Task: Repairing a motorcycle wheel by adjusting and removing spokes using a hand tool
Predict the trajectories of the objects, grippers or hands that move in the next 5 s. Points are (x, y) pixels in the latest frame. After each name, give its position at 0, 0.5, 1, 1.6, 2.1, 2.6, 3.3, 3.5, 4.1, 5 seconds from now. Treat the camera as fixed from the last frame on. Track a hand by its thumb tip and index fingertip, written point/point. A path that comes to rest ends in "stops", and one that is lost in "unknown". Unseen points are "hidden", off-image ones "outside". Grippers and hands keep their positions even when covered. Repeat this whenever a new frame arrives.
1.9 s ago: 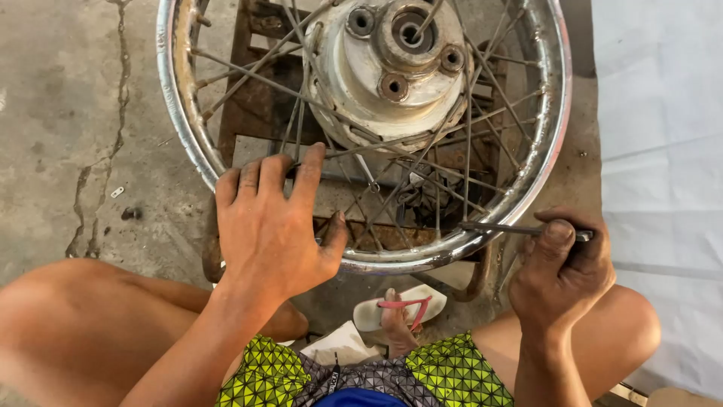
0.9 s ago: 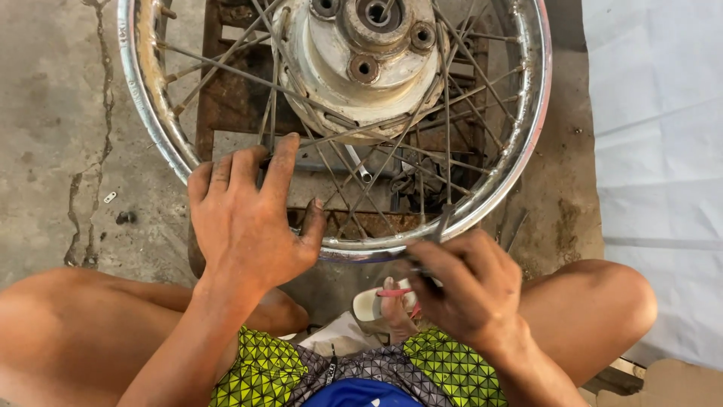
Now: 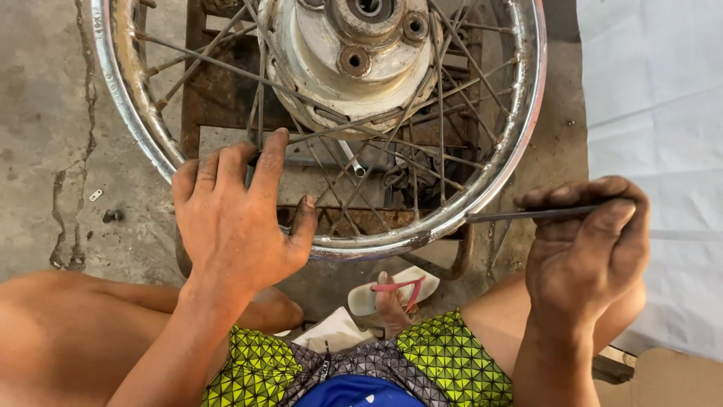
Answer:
thin dark spoke wrench: (535, 214) (513, 193) (507, 205) (398, 235) (477, 213) (517, 193) (526, 188) (507, 185) (501, 208) (515, 191)
right hand: (627, 207)/(600, 186) (580, 187)/(556, 169) (561, 200)/(532, 195) (353, 261)/(366, 241) (513, 214)/(509, 210) (598, 185)/(578, 184) (616, 186)/(592, 178) (592, 171)/(566, 169) (560, 211)/(542, 213) (605, 171)/(575, 169)

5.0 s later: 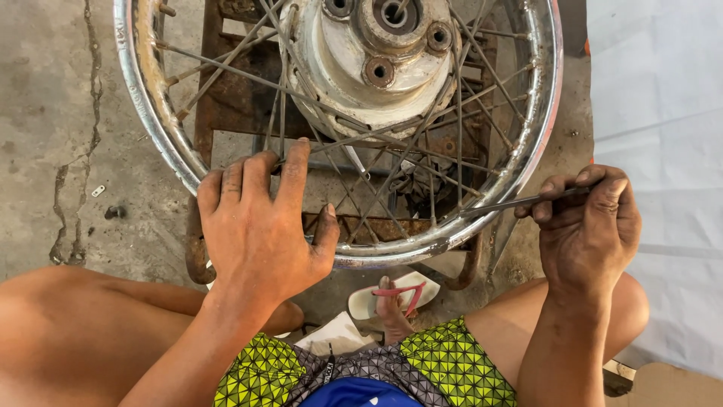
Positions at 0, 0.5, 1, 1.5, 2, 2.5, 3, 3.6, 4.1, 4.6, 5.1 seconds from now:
chrome spoked motorcycle wheel: (346, 50) (346, 50) (346, 50) (346, 50) (346, 50) (346, 50) (346, 50) (346, 50) (359, 76) (357, 82) (368, 77)
thin dark spoke wrench: (529, 201) (527, 197) (522, 190) (433, 235) (439, 244) (559, 222) (544, 228) (602, 195) hidden hidden hidden
left hand: (325, 205)/(299, 139) (324, 203)/(298, 137) (323, 200)/(298, 135) (322, 200)/(299, 133) (324, 204)/(303, 137) (319, 203)/(296, 137) (321, 204)/(300, 139) (325, 208)/(298, 140) (299, 206)/(287, 139) (272, 210)/(271, 141) (353, 83)/(321, 11)
right hand: (620, 185)/(590, 181) (619, 185)/(592, 180) (603, 169)/(568, 168) (394, 262)/(382, 244) (402, 277)/(400, 257) (611, 229)/(613, 218) (589, 239)/(589, 227) (633, 157)/(630, 143) (500, 43)/(481, 36) (486, 73)/(474, 55) (515, 16)/(509, 9)

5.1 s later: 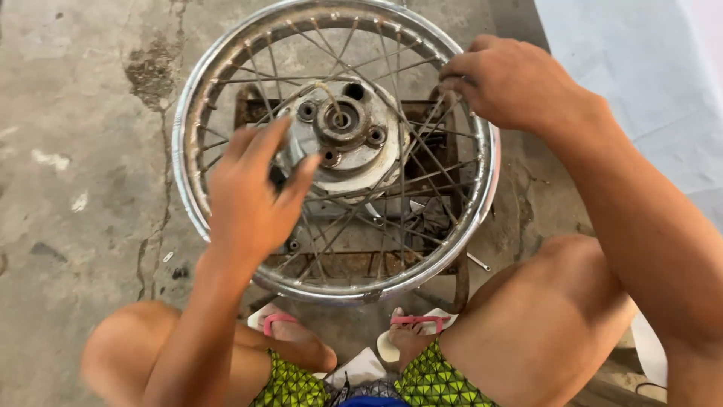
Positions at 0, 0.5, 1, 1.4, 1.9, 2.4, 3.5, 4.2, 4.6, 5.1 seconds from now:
chrome spoked motorcycle wheel: (337, 147) (358, 160) stops
thin dark spoke wrench: hidden (514, 64) (480, 102) (476, 110) (508, 117) (515, 143) (532, 163) (550, 164) (546, 195) (467, 213)
loose bent metal spoke: (332, 99) (284, 70) (267, 35) (360, 20) (357, 73) (355, 84) (379, 146) (375, 139) (390, 121) (320, 119)
left hand: (315, 157)/(287, 116) (299, 65)/(294, 68) outside outside outside/(239, 22) outside (250, 143)/(237, 95) (198, 73)/(200, 110) unknown
right hand: (449, 81)/(448, 75) (488, 68)/(477, 66) (453, 111)/(442, 90) (433, 124)/(422, 122) (465, 135)/(462, 116) (476, 163)/(464, 166) (495, 169)/(481, 176) (505, 176)/(486, 175) (498, 208)/(472, 202) (431, 243)/(441, 242)

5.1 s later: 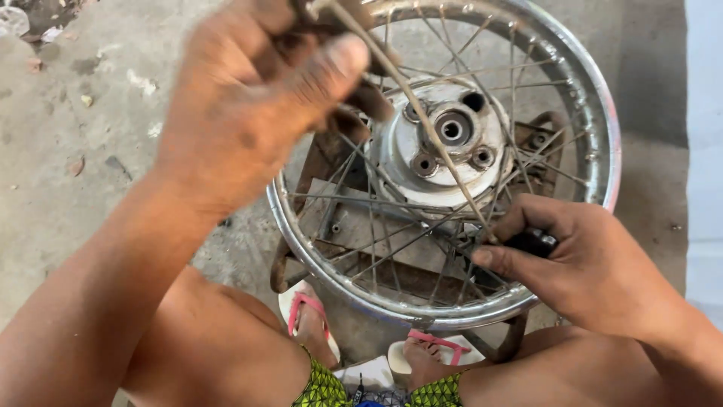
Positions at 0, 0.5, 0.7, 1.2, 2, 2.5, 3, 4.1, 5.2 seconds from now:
thin dark spoke wrench: (531, 243) (509, 243) (502, 243) (503, 240) (500, 246) (537, 218) (527, 214) hidden (583, 39)
loose bent metal spoke: (418, 109) (405, 113) (423, 119) (428, 103) (413, 88) (376, 67) (420, 68) (393, 90) (432, 75)
left hand: (352, 58)/(373, 24) (445, 159)/(441, 156) (438, 167)/(452, 140) (456, 182)/(402, 172) (428, 123)/(414, 125) (394, 77)/(395, 68) (408, 93)/(417, 77) (342, 76)/(341, 86) (313, 108)/(297, 128)
right hand: (484, 263)/(494, 264) (464, 267)/(461, 269) (455, 269)/(481, 275) (454, 270)/(474, 261) (446, 251)/(435, 238) (481, 221)/(472, 204) (479, 216)/(469, 202) (456, 63)/(449, 53) (541, 16)/(530, 8)

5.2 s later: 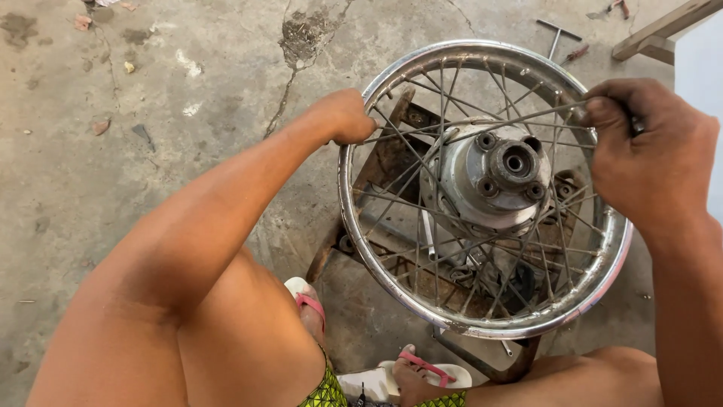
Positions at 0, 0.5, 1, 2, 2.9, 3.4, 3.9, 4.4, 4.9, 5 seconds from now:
chrome spoked motorcycle wheel: (486, 188) (483, 199) (487, 211) (487, 199) (517, 197) stops
thin dark spoke wrench: (636, 125) (606, 109) (632, 109) (548, 176) outside (510, 274) (481, 329) (433, 346) (395, 359) (392, 350)
loose bent metal spoke: (497, 123) (495, 121) (502, 132) (473, 160) (554, 130) (493, 165) (460, 256) (409, 290) (383, 296) (389, 289)
left hand: (372, 126)/(353, 139) (391, 113)/(397, 85) (413, 109)/(427, 90) (421, 144)/(419, 137) (452, 122)/(464, 122) (510, 99)/(518, 99) (498, 199)/(514, 175) (429, 252)/(439, 222) (390, 301)/(394, 301) (394, 308)/(403, 302)
right hand: (604, 100)/(599, 92) (568, 91)/(559, 85) (583, 90)/(578, 77) (531, 174)/(546, 180) (687, 165)/(680, 168) (476, 266)/(469, 289) (455, 316)/(448, 306) (388, 359)/(382, 374) (380, 350)/(375, 348) (381, 345)/(375, 344)

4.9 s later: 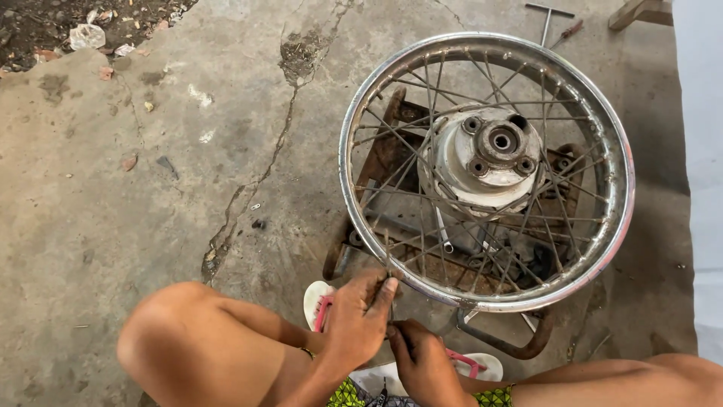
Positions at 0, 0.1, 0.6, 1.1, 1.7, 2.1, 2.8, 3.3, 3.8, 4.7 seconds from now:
chrome spoked motorcycle wheel: (486, 170) (486, 170) (486, 170) (486, 170) (503, 176) (500, 176) (493, 173) (496, 176) (496, 182) (498, 184)
thin dark spoke wrench: (409, 345) (405, 336) (434, 339) (425, 306) (464, 309) (484, 311) (447, 292) (454, 299) (449, 308) (447, 309)
loose bent metal spoke: (390, 285) (394, 277) (431, 279) (414, 275) (339, 220) (344, 236) (377, 296) (382, 283) (403, 252) (400, 251)
left hand: (394, 288)/(398, 287) (398, 294)/(407, 287) (406, 356)/(414, 341) (362, 283)/(371, 275) (289, 257)/(298, 259) (287, 268)/(293, 269) (330, 333)/(338, 333) (346, 312)/(355, 311) (369, 279)/(377, 279) (365, 280)/(376, 281)
right hand: (393, 337)/(389, 336) (394, 332)/(389, 332) (416, 316)/(402, 313) (406, 292)/(407, 265) (403, 275)/(420, 264) (485, 325)/(500, 311) (444, 292)/(453, 288) (453, 302)/(461, 296) (446, 309)/(455, 307) (445, 312)/(450, 301)

